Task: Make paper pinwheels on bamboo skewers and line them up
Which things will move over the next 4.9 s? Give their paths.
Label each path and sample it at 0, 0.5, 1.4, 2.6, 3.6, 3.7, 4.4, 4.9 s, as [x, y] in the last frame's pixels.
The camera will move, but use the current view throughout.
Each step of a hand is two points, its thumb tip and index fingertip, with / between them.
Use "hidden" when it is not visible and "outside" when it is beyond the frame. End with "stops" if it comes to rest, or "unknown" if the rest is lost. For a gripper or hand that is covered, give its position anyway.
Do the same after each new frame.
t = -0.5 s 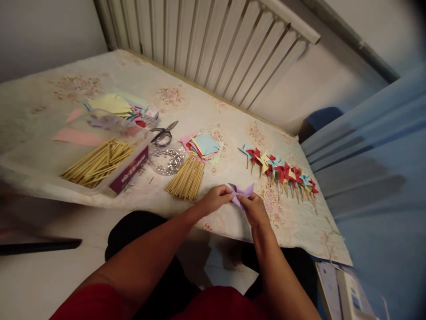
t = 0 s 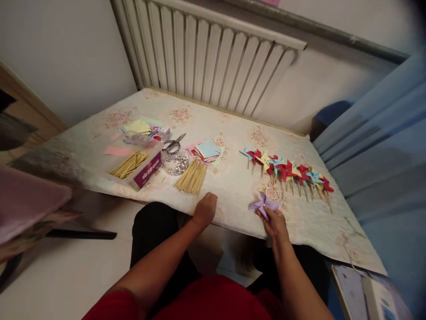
bamboo skewer: hidden hidden hidden [216, 187] [241, 194] [244, 198] [248, 214] [247, 218]
left hand: [215, 200]/[217, 201] [208, 198]/[208, 189] [207, 196]/[208, 192] [217, 196]/[216, 192] [245, 196]/[244, 194] [250, 200]/[247, 194] [258, 209]/[255, 198] [256, 210]/[253, 205]

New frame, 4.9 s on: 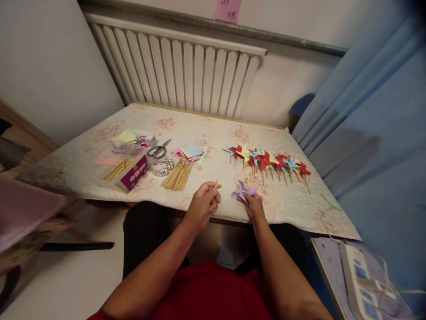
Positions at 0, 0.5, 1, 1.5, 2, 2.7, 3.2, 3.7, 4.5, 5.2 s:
bamboo skewer: [214, 197] [212, 201] [210, 205] stops

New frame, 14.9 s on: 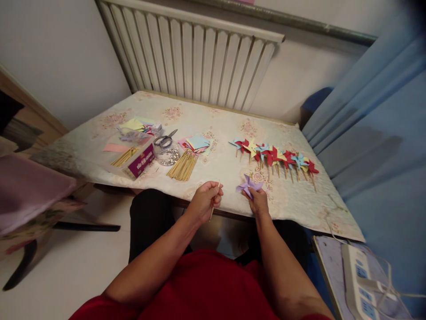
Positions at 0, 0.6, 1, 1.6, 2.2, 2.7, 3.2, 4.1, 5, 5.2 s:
purple paper pinwheel: [249, 185] [249, 185] [248, 185] [248, 185] [249, 184] [249, 185] [247, 185] [241, 184] [212, 170] [212, 169]
bamboo skewer: [214, 201] [214, 200] [213, 200] [213, 200] [212, 201] [211, 200] [212, 183] [209, 170] stops
left hand: [223, 188]/[221, 188] [222, 187]/[221, 187] [221, 186]/[219, 188] [223, 187]/[219, 187] [221, 187]/[218, 188] [221, 187]/[218, 188] [218, 174]/[218, 176] [214, 165]/[212, 168] [213, 168]/[212, 169] [213, 168]/[212, 169]
right hand: [248, 186]/[251, 187] [248, 186]/[250, 187] [248, 186]/[250, 187] [248, 186]/[250, 186] [248, 186]/[250, 186] [248, 186]/[250, 186] [247, 186]/[249, 186] [239, 184]/[243, 184] [214, 169]/[213, 170] [214, 168]/[213, 169]

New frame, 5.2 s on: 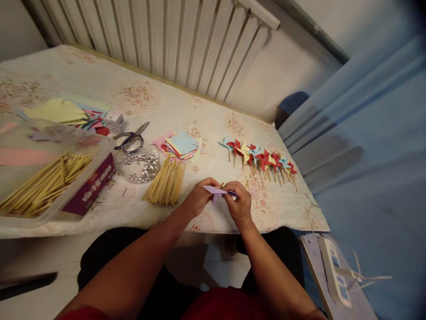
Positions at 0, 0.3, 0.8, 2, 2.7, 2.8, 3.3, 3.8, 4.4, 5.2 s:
purple paper pinwheel: [219, 191] [219, 191] [219, 192] [224, 188] [225, 189] [226, 189] [225, 186] [217, 177] [220, 177] [216, 178]
left hand: [221, 190]/[218, 190] [221, 190]/[218, 190] [220, 191]/[218, 192] [217, 190]/[216, 194] [222, 199]/[221, 197] [222, 201]/[221, 198] [225, 198]/[220, 196] [218, 191]/[215, 189] [213, 188]/[211, 191] [212, 192]/[210, 196]
right hand: [224, 191]/[223, 193] [225, 191]/[223, 193] [224, 192]/[223, 193] [219, 190]/[222, 189] [224, 192]/[226, 191] [226, 191]/[228, 191] [232, 187]/[231, 190] [214, 202]/[214, 202] stops

